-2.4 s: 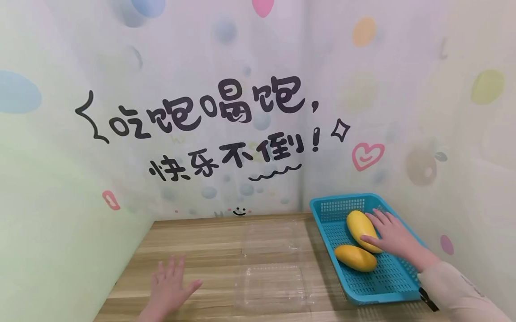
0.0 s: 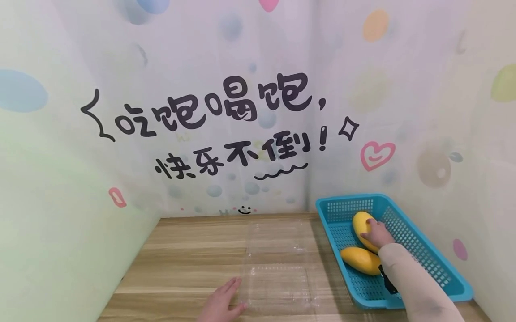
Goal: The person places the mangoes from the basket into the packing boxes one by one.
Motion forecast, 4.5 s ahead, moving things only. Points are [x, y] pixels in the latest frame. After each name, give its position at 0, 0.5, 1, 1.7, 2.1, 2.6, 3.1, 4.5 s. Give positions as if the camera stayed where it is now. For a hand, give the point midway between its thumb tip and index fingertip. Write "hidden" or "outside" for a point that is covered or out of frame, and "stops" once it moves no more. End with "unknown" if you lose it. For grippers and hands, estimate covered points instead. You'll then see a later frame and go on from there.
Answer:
large yellow mango: [368, 232] [368, 231] [368, 231] [368, 229] [366, 217] [350, 205] [311, 210] [266, 273]
right hand: [364, 228] [369, 232] [368, 232] [370, 230] [368, 218] [351, 209] [315, 214] [271, 274]

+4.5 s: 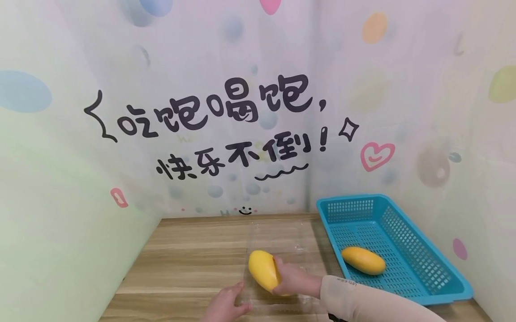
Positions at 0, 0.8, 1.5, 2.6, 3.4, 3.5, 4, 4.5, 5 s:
large yellow mango: [268, 273] [267, 281] stops
small orange-yellow mango: [364, 261] [364, 261] [364, 261] [364, 261] [363, 262] [363, 262] [363, 261] [362, 259] [356, 237]
right hand: [273, 274] [272, 283] [275, 269] [342, 241] [350, 253] [351, 254] [351, 257] [351, 255] [344, 232]

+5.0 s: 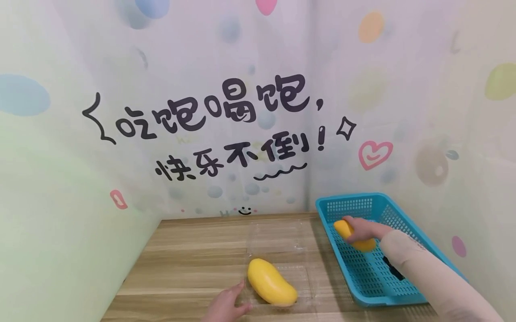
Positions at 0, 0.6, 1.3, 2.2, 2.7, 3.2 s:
small orange-yellow mango: [355, 236] [326, 220] [302, 258] [293, 272] stops
right hand: [343, 231] [315, 212] [292, 252] [285, 271] [287, 268] [290, 253]

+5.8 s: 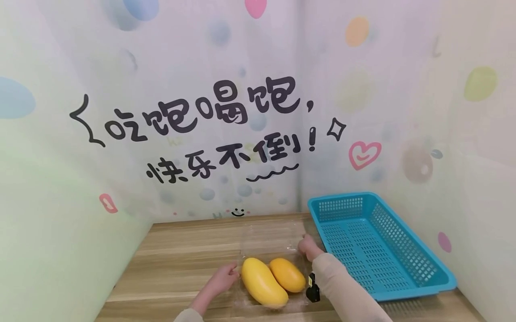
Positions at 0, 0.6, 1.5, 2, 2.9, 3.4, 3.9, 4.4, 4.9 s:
clear plastic clamshell box: [272, 268] [272, 267] [273, 264] [273, 264] [273, 274] [272, 278] stops
left hand: [238, 269] [238, 269] [238, 269] [237, 269] [232, 279] [232, 283] [232, 290] [235, 294] [236, 296]
right hand: [301, 240] [301, 233] [301, 219] [301, 217] [308, 249] [307, 268] [309, 274] [309, 276] [309, 283]

